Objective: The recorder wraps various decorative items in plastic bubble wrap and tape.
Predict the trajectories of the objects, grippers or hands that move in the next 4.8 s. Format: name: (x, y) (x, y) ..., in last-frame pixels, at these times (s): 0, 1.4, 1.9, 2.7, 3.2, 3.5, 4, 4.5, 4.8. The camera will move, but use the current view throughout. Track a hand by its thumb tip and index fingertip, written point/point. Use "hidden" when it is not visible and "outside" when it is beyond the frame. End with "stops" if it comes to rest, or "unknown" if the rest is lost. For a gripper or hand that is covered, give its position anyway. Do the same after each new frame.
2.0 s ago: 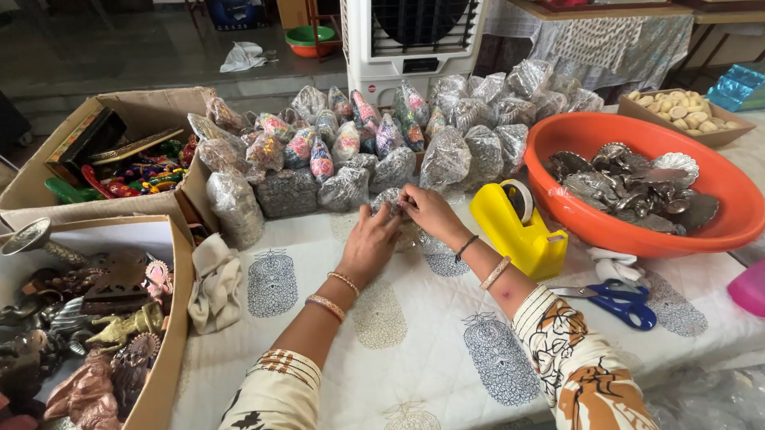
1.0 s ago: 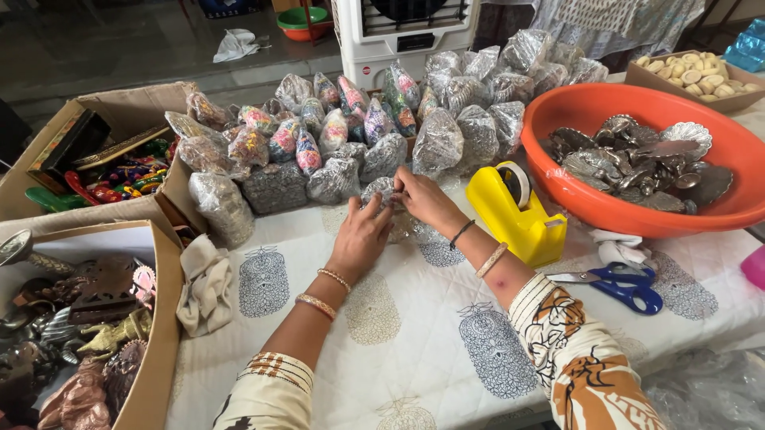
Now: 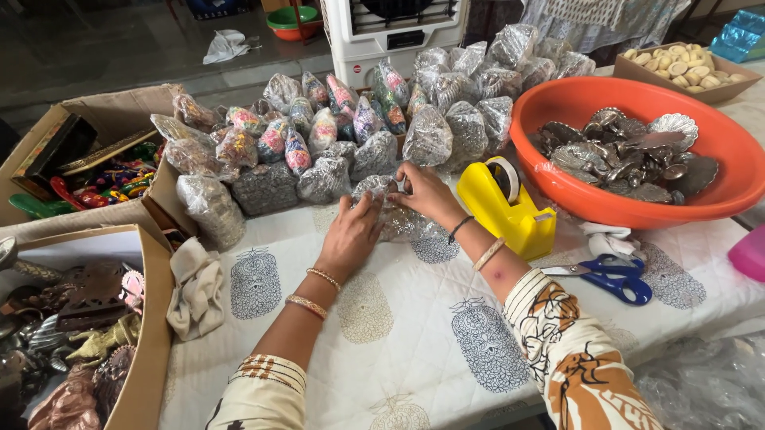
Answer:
right hand: (390, 198)/(402, 176) (399, 219)/(403, 206) (392, 206)/(400, 194) (540, 186)/(545, 182) (533, 206)/(540, 210) (533, 208)/(538, 208) (546, 221)/(548, 209) (544, 234)/(550, 227) (533, 249)/(535, 248)

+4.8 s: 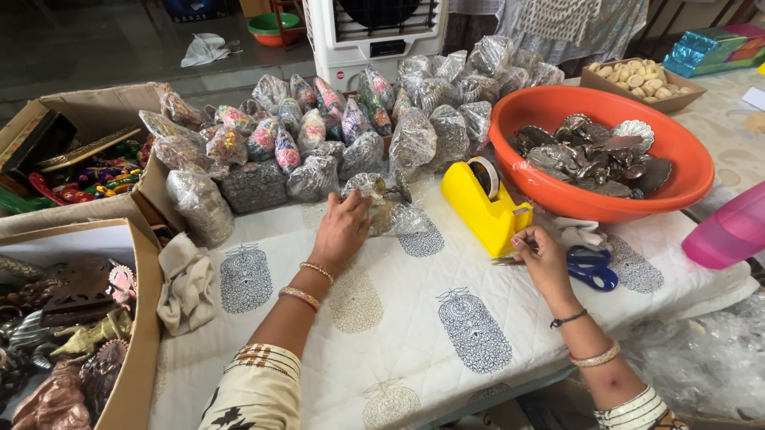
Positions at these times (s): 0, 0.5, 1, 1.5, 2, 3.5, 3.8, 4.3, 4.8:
right hand: (514, 240)/(516, 240) (419, 231)/(426, 230) (378, 209)/(384, 204) (376, 205)/(390, 190) (378, 209)/(386, 191) (381, 208)/(388, 182) (381, 201)/(389, 185) (411, 170)/(414, 168) (514, 168)/(522, 169)

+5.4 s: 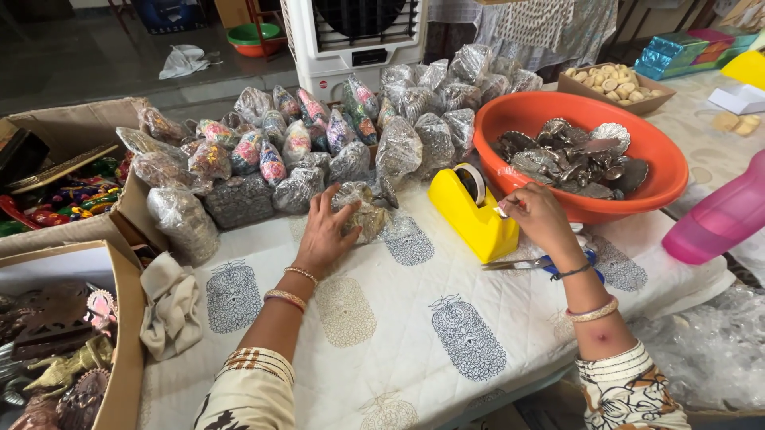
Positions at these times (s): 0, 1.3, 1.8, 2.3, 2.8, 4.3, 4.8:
left hand: (361, 230)/(358, 206) (361, 230)/(357, 205) (361, 231)/(357, 204) (363, 231)/(360, 203) (363, 229)/(361, 202) (357, 216)/(344, 184) (359, 220)/(349, 193)
right hand: (501, 206)/(506, 207) (502, 242)/(504, 243) (397, 222)/(397, 224) (372, 211)/(373, 214) (368, 211)/(377, 209) (389, 217)/(397, 208) (382, 212)/(392, 207)

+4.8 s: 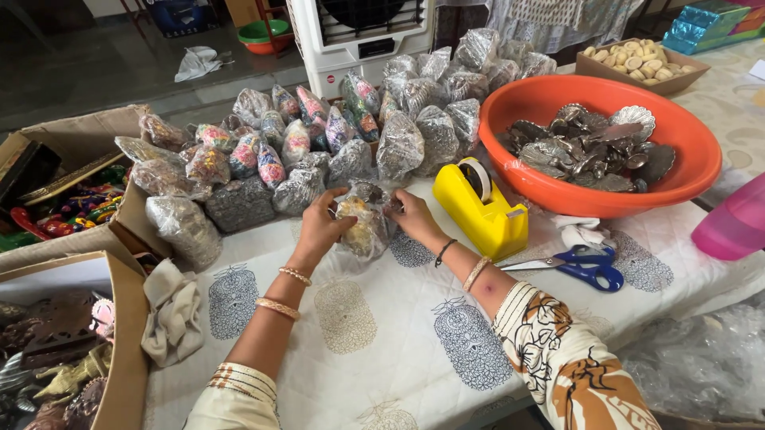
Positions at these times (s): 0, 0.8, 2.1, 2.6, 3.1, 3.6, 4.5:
metal ornament in clear plastic wrap: (363, 222) (363, 244) (360, 255) (348, 256) (343, 265) stops
left hand: (356, 219)/(346, 192) (352, 219)/(345, 205) (368, 235)/(358, 220) (342, 217)/(330, 210) (330, 222)/(333, 205) (353, 229)/(353, 216) (367, 257)/(340, 232)
right hand: (382, 210)/(394, 204) (375, 217)/(382, 204) (373, 237)/(371, 225) (368, 238)/(368, 230) (366, 248)/(365, 239) (360, 250)/(362, 233) (364, 239)/(368, 225)

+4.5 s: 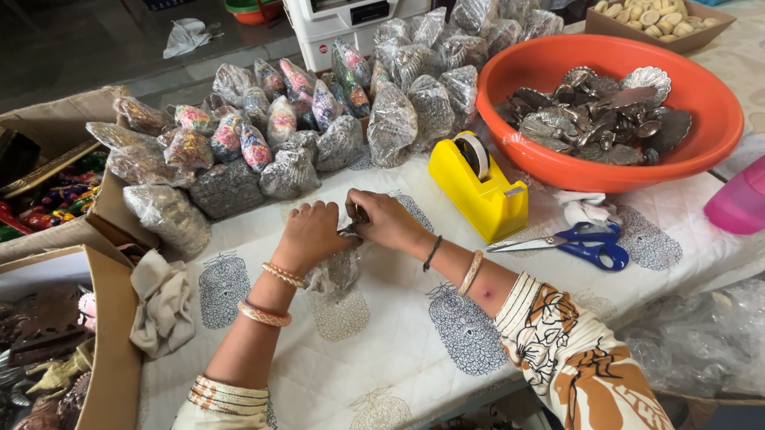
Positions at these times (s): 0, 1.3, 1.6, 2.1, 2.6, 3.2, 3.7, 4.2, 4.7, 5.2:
left hand: (360, 245)/(331, 219) (359, 249)/(348, 197) (359, 249)/(348, 203) (359, 250)/(355, 213) (357, 244)/(351, 210) (348, 239)/(340, 206) (350, 238)/(337, 207) stops
right hand: (356, 226)/(358, 212) (364, 206)/(355, 194) (362, 217)/(358, 199) (356, 206)/(360, 194) (379, 251)/(363, 222) (364, 237)/(355, 219) (351, 222)/(353, 216) (346, 219)/(353, 204) (347, 220)/(352, 204) (349, 222)/(354, 211)

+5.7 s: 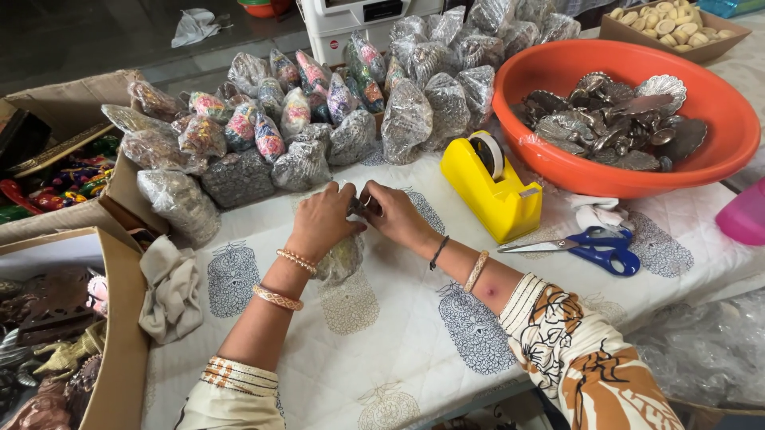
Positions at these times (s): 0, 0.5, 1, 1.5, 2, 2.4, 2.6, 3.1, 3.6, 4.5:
left hand: (364, 229)/(347, 198) (362, 226)/(350, 196) (353, 223)/(351, 197) (345, 224)/(355, 190) (355, 228)/(352, 189) (357, 229)/(355, 186) (353, 222)/(355, 185) (346, 237)/(328, 216) (340, 227)/(335, 206) (343, 230)/(329, 197)
right hand: (361, 213)/(369, 201) (362, 237)/(360, 200) (370, 238)/(365, 221) (365, 233)/(361, 223) (352, 235)/(355, 219) (354, 231)/(351, 219) (351, 231)/(351, 218) (350, 235)/(350, 223) (349, 232)/(352, 221) (521, 185)/(528, 183)

